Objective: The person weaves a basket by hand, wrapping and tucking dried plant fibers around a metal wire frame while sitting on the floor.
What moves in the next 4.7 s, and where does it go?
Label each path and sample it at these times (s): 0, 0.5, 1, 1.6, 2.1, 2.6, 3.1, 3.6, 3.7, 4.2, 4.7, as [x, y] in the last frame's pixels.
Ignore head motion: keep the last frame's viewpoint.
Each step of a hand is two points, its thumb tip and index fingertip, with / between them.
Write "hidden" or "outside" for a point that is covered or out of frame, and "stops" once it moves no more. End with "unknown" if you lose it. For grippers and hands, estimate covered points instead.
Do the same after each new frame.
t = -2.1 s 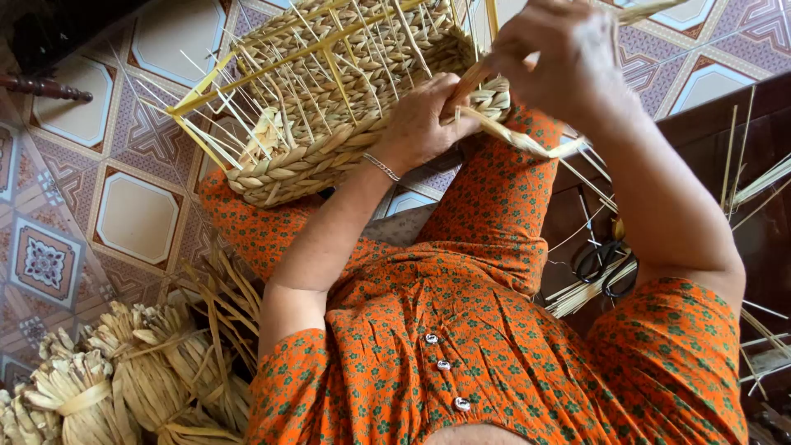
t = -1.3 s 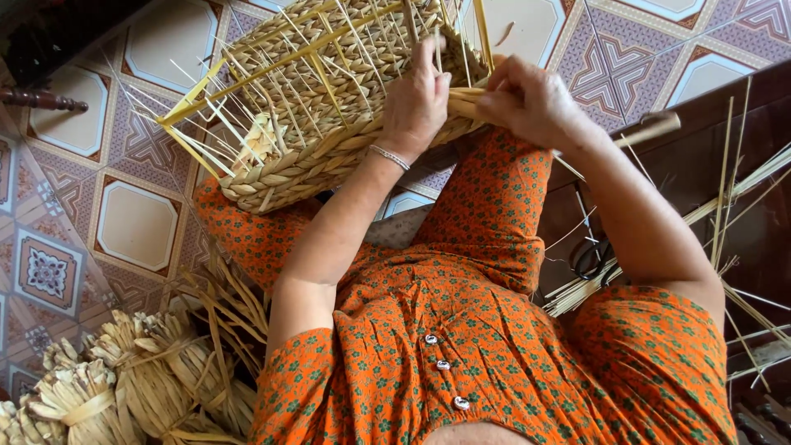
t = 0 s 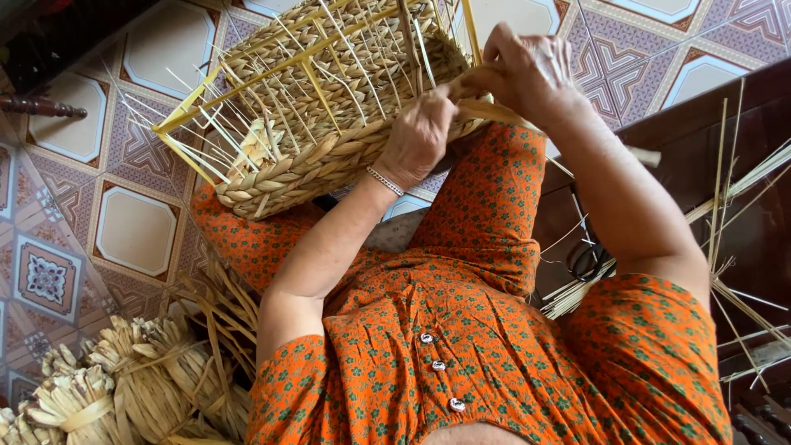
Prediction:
woven basket with wire frame: [336, 109] [302, 118] [318, 125] [320, 118] [338, 104] [330, 102] [346, 93] [347, 123] [343, 136] [334, 140] [335, 135]
dried fiber strand with dark tip: [476, 84] [484, 107] [527, 101] [544, 149] [556, 138] [555, 138] [467, 25] [394, 174] [379, 177] [382, 173] [366, 186]
pale dried fiber strand: [519, 121] [474, 85] [504, 43] [461, 50] [514, 57] [586, 53] [485, 207] [380, 275] [379, 283] [381, 285] [341, 173]
left hand: [452, 101]/[446, 109] [427, 57]/[416, 26] [460, 93]/[456, 62] [460, 90]/[465, 90] [478, 67]/[478, 76] [490, 61]/[487, 85] [348, 28]/[332, 56] [272, 175]/[269, 174] [274, 182]/[270, 180] [282, 175]/[281, 170] [296, 180]/[285, 196]
right hand: [466, 81]/[497, 61] [482, 118]/[501, 94] [547, 54]/[547, 34] [471, 48]/[458, 42] [548, 5]/[531, 28] [649, 22]/[639, 24] outside [447, 170]/[453, 160] [456, 166]/[457, 147] [294, 261]/[294, 238] [336, 168]/[336, 164]

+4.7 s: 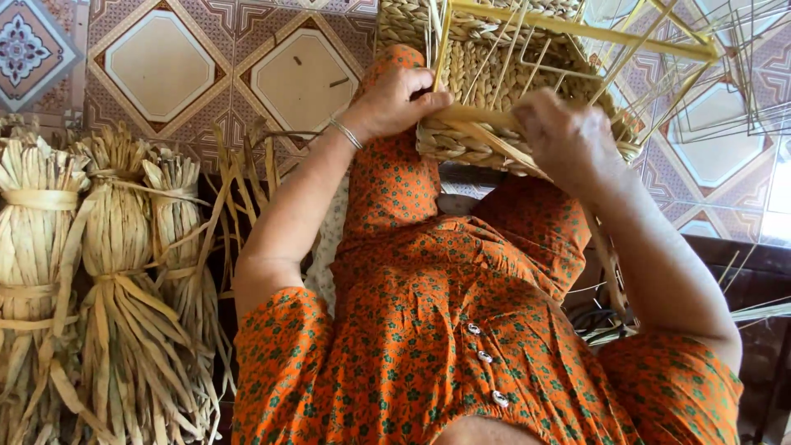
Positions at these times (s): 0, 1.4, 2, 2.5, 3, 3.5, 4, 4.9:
dried fiber strand with dark tip: [507, 148] [520, 113] [520, 128] [526, 134] [546, 190] [518, 130] [654, 162] [568, 202]
pale dried fiber strand: [507, 121] [519, 187] [521, 186] [559, 123] [601, 132] [507, 147] [543, 150] [540, 131]
left hand: [449, 100]/[418, 109] [461, 116]/[452, 107] [477, 78]/[491, 65] [473, 137]/[501, 97] [490, 122]/[489, 104] [493, 98]/[499, 52] [477, 138]/[508, 106] [504, 104]/[504, 106]
right hand: [520, 112]/[519, 109] [510, 111]/[536, 110] [560, 141]/[564, 136] [545, 123]/[554, 126] [543, 121]/[558, 121] [520, 152]/[541, 140] [566, 147]/[589, 148] [551, 133]/[566, 135]

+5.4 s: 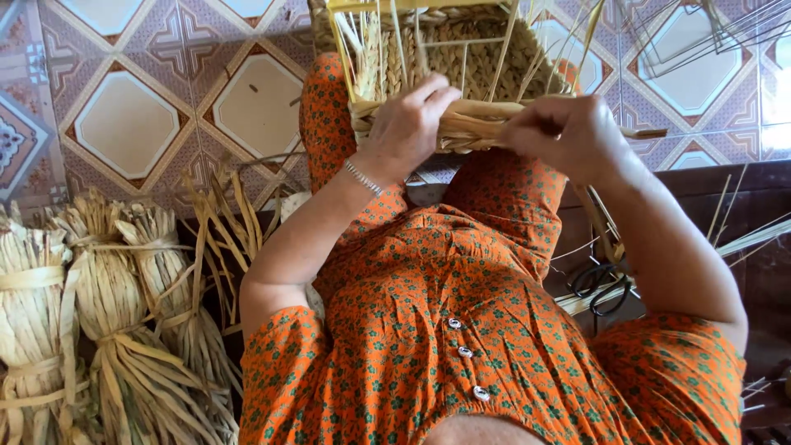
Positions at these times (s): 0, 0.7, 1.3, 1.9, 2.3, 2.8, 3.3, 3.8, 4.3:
dried fiber strand with dark tip: [531, 117] [589, 109] [583, 116] [495, 122] [493, 174] [506, 158] [522, 138] [519, 136] [520, 207]
pale dried fiber strand: [482, 131] [439, 40] [480, 65] [497, 59] [505, 110] [579, 149] [565, 138] [549, 126] [530, 112]
left hand: [441, 99]/[460, 90] [442, 110]/[446, 83] [448, 96]/[452, 98] [459, 83]/[443, 93] [453, 96]/[435, 117] [488, 106]/[477, 106] [473, 107]/[468, 113] [448, 127]/[477, 108] [475, 128]/[485, 101]
right hand: [514, 135]/[512, 132] [469, 78]/[466, 64] [521, 77]/[518, 63] [538, 95]/[527, 107] [574, 131]/[535, 152] [547, 174]/[547, 163] [553, 156]/[562, 149] [551, 143]/[563, 136] [569, 103]/[573, 99]

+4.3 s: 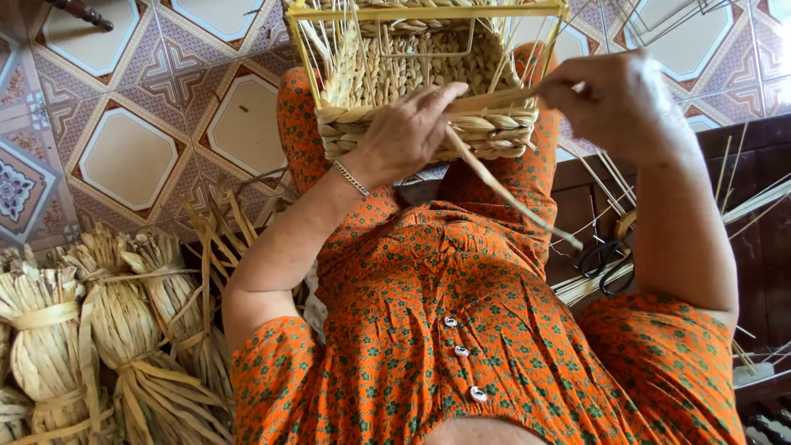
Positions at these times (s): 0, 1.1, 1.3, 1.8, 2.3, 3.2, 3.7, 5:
woven basket with wire frame: [423, 77] [427, 77] [420, 77] [423, 77] [424, 75] [414, 77] [412, 79] [433, 99]
dried fiber strand with dark tip: [507, 195] [489, 119] [488, 125] [565, 107] [529, 168] [514, 125] [536, 101] [482, 182]
pale dried fiber strand: [507, 96] [475, 133] [480, 131] [491, 126] [512, 110] [507, 136] [530, 182] hidden
left hand: [452, 119]/[459, 90] [458, 100]/[456, 68] [455, 102]/[448, 76] [471, 141]/[495, 98] [478, 115]/[478, 101] [489, 97]/[502, 76] [511, 131]/[490, 116] [455, 151]/[440, 114]
right hand: [545, 83]/[550, 78] [504, 150]/[511, 138] [511, 140]/[521, 140] [524, 117]/[528, 108] [527, 103]/[549, 105] [529, 139]/[544, 125] [554, 87]/[577, 88] [587, 131]/[591, 146]

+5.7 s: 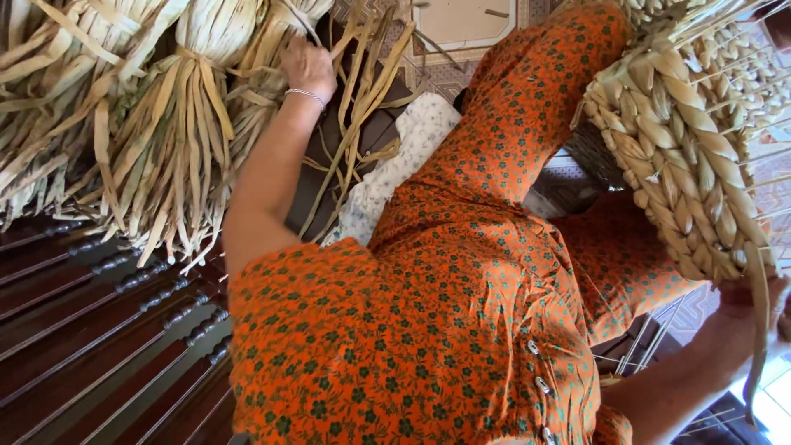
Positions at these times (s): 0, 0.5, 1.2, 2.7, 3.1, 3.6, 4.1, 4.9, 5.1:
woven basket with wire frame: [692, 142] [732, 151] outside outside outside outside outside outside [789, 132]
dried fiber strand with dark tip: [758, 321] [758, 321] outside outside outside outside outside hidden hidden
long dried fiber strand: [299, 22] [593, 37] outside outside outside [769, 420] outside [589, 235] [581, 231]
left hand: [319, 74]/[311, 73] [506, 110]/[502, 105] outside outside outside outside outside outside [660, 29]/[621, 24]
right hand: [785, 292]/[752, 282] [761, 308]/[774, 299] outside outside outside outside outside outside outside

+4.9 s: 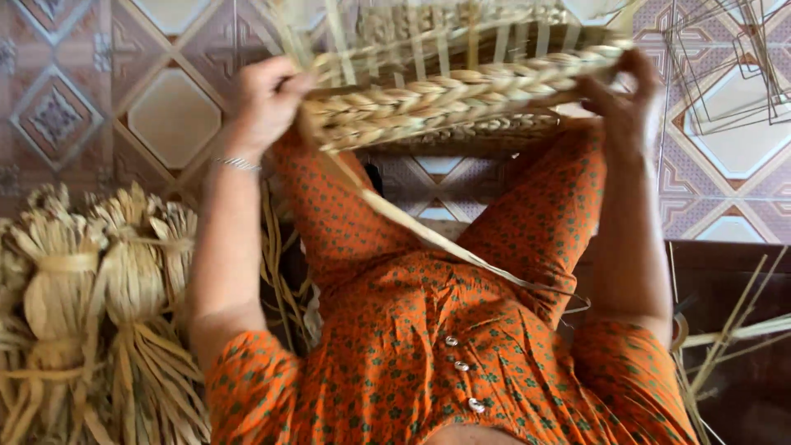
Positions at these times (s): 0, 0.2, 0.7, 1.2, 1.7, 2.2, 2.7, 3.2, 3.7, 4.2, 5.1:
woven basket with wire frame: [457, 80] [484, 83] [481, 94] [473, 90] [474, 89] [479, 87] [482, 88] stops
long dried fiber strand: [420, 231] [438, 228] [376, 175] [434, 113] [459, 104] [495, 82] [522, 92] [564, 126] [568, 120] [571, 117] [572, 111]
left hand: [311, 79]/[300, 89] [358, 95]/[340, 107] [374, 99]/[356, 114] [376, 115]/[363, 118] [378, 118]/[386, 104] [396, 142]/[380, 136] [372, 126]/[367, 126] [373, 95]/[382, 74] [382, 131]/[398, 104] [399, 144]/[396, 137] [392, 103]/[389, 100]
right hand: [582, 86]/[611, 58] [600, 120]/[634, 100] [370, 201]/[370, 190] [433, 106]/[442, 112] [429, 108]/[444, 103] [418, 89]/[430, 96] [401, 109]/[425, 110] [446, 170]/[461, 162] [413, 128]/[423, 127] [410, 112]/[415, 114] [412, 123]/[423, 121]

